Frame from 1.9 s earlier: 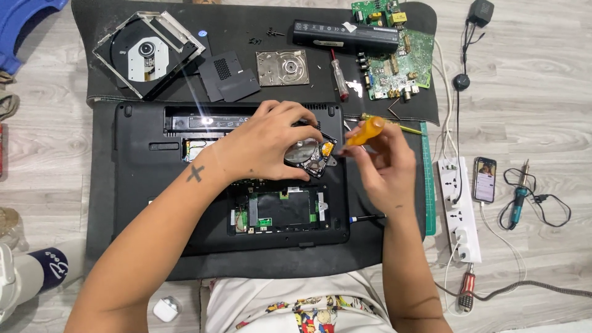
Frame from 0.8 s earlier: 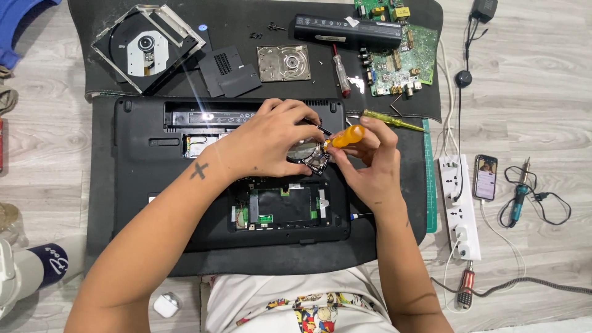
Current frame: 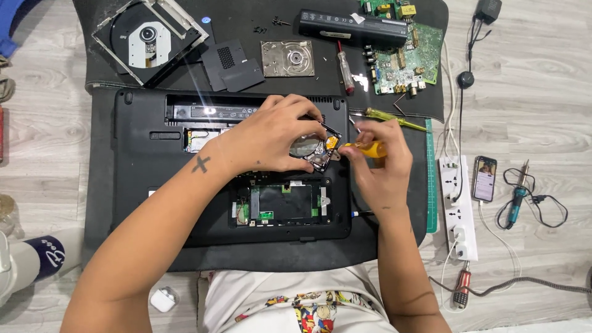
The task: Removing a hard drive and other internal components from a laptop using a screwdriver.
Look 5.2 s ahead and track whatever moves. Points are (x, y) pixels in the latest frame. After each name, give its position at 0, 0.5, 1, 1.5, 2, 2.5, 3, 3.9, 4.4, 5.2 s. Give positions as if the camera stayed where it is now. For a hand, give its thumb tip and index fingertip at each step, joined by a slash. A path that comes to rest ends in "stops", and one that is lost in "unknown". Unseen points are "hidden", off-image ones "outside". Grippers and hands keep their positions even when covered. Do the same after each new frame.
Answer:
orange-handled screwdriver: (367, 149) (362, 144) (352, 136) (351, 135) (348, 134) (350, 137) (353, 132) (352, 133) (346, 136) (346, 129)
left hand: (310, 174)/(317, 141) (310, 173)/(316, 144) (311, 175)/(315, 143) (310, 176)/(316, 141) (311, 177)/(323, 138) (306, 176)/(322, 135) (310, 179)/(324, 136) (320, 183)/(339, 125) (320, 185)/(338, 128) (320, 185)/(332, 132)
right hand: (344, 144)/(359, 125) (345, 146)/(363, 113) (341, 143)/(345, 96) (330, 141)/(338, 105) (329, 143)/(338, 109) (335, 139)/(336, 114) (340, 138)/(346, 103) (338, 131)/(342, 120) (331, 138)/(335, 118) (347, 133)/(336, 113)

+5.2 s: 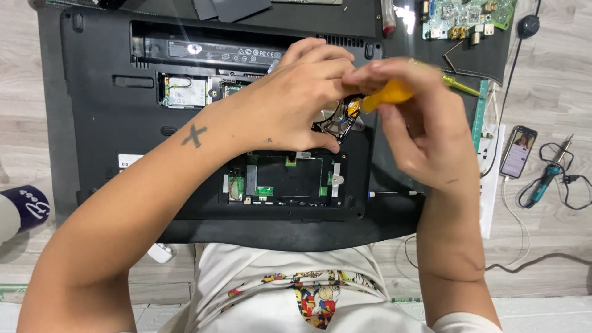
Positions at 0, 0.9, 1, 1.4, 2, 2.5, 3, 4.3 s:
orange-handled screwdriver: (387, 95) (401, 95) (405, 100) (395, 91) (457, 75) (452, 73) (457, 71) (396, 83)
opened hard drive: (329, 110) (341, 116) (343, 118) (347, 120) (339, 111) (332, 103) (332, 103) (330, 112)
left hand: (335, 161)/(360, 92) (349, 122)/(353, 115) (349, 123)/(347, 116) (352, 124)/(350, 106) (360, 110)/(356, 99) outside outside (331, 152)/(357, 85)
right hand: (385, 101)/(376, 69) (384, 104)/(427, 49) (399, 105)/(404, 59) (383, 103)/(402, 51) (448, 81)/(491, 22) (440, 76)/(481, 24) (444, 73)/(496, 24) (366, 82)/(399, 63)

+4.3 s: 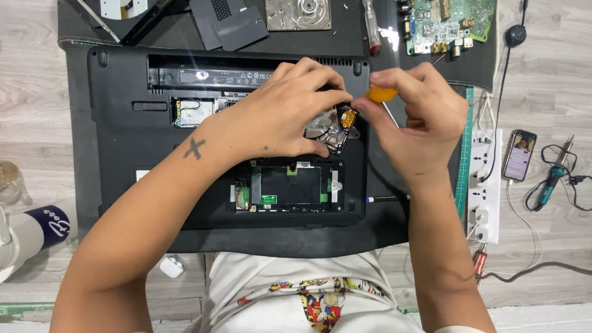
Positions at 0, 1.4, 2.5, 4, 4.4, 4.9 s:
orange-handled screwdriver: (378, 94) (393, 91) (430, 84) stops
opened hard drive: (324, 123) (336, 126) (334, 145) stops
left hand: (327, 160)/(346, 99) (352, 117)/(347, 109) (350, 101)/(355, 102) (351, 99)/(345, 111) (344, 95)/(347, 102) (344, 102)/(344, 112)
right hand: (352, 95)/(378, 77) (384, 93)/(401, 60) (428, 80)/(452, 46) stops

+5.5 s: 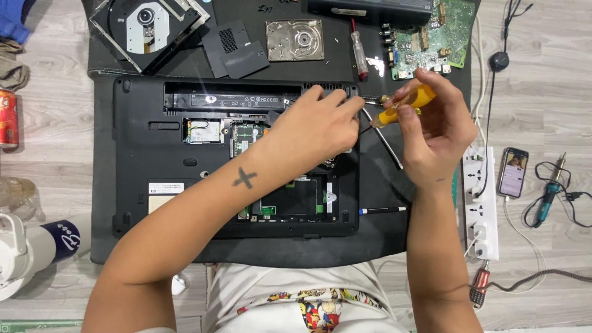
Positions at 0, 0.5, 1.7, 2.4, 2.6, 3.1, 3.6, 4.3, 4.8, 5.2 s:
orange-handled screwdriver: (406, 105) (406, 105) (371, 112) (371, 115) (370, 118) (378, 114) (408, 102) (415, 103) (406, 102) (394, 103)
opened hard drive: (327, 160) (325, 161) (323, 148) (323, 149) (324, 151) (324, 158) (323, 155) (315, 134) (324, 138) (328, 146)
left hand: (336, 123)/(334, 135) (342, 121)/(343, 121) (327, 130)/(329, 129) (330, 133)/(329, 129) (334, 133)/(333, 130) (338, 134)/(337, 127) (341, 140)/(342, 113) (282, 35)/(277, 44) (333, 142)/(330, 132) (338, 130)/(325, 132)
right hand: (404, 101)/(416, 73) (403, 102)/(414, 75) (368, 112)/(379, 88) (360, 116)/(368, 87) (356, 117)/(378, 89) (367, 116)/(398, 68) (409, 99)/(427, 72) (412, 98)/(430, 72) (406, 97)/(412, 61) (391, 101)/(389, 70)

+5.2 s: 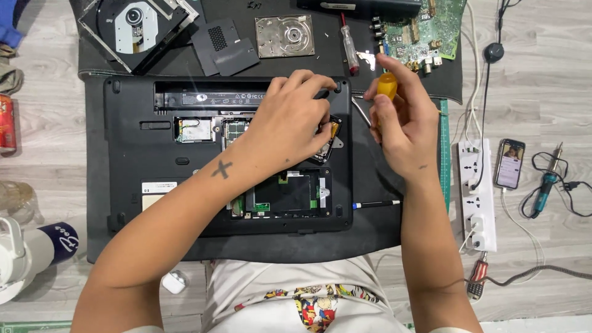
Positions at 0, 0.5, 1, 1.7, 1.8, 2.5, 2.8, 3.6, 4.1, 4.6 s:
orange-handled screwdriver: (384, 95) (367, 120) (365, 119) (364, 126) (361, 127) (363, 129) (362, 135) (364, 127) (363, 128) (359, 132)
opened hard drive: (319, 141) (323, 146) (323, 146) (314, 133) (313, 132) (311, 132) (311, 133) (311, 134) (316, 139) (318, 142)
left hand: (330, 125)/(318, 126) (325, 123)/(320, 123) (326, 125)/(320, 125) (318, 122)/(306, 127) (319, 123)/(306, 128) (313, 131)/(309, 128) (311, 150)/(312, 133) (308, 152)/(310, 127) (309, 145)/(316, 129) (309, 136)/(311, 129)
right hand: (380, 94)/(378, 62) (345, 118)/(342, 109) (345, 117)/(342, 113) (341, 128)/(335, 119) (339, 129)/(332, 121) (341, 130)/(339, 127) (343, 138)/(344, 138) (343, 130)/(342, 125) (342, 129)/(344, 129) (339, 134)/(341, 133)

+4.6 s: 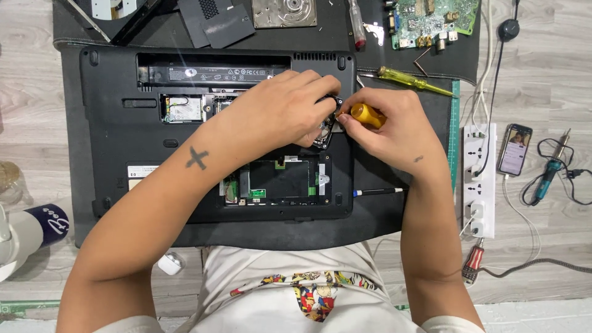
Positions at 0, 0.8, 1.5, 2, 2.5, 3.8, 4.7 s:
orange-handled screwdriver: (367, 116) (362, 116) (370, 107) (372, 107) (379, 104) (363, 108) (363, 108)
opened hard drive: (320, 126) (322, 128) (321, 122) (327, 126) (322, 123) (301, 111) (295, 71)
translucent yellow-green tester screwdriver: (408, 80) (408, 80) (408, 80) (408, 80) (408, 80) (408, 80) (511, 59)
left hand: (309, 118)/(312, 111) (315, 117)/(309, 111) (314, 132)/(308, 115) (316, 125)/(315, 114) (319, 129)/(313, 111) (324, 106)/(330, 75) (301, 30)/(300, 26)
right hand: (342, 117)/(345, 116) (341, 119)/(343, 117) (354, 109)/(350, 98) (363, 107)/(359, 94) (372, 94)/(375, 73) (452, 79)/(440, 73) (483, 61)/(512, 46)

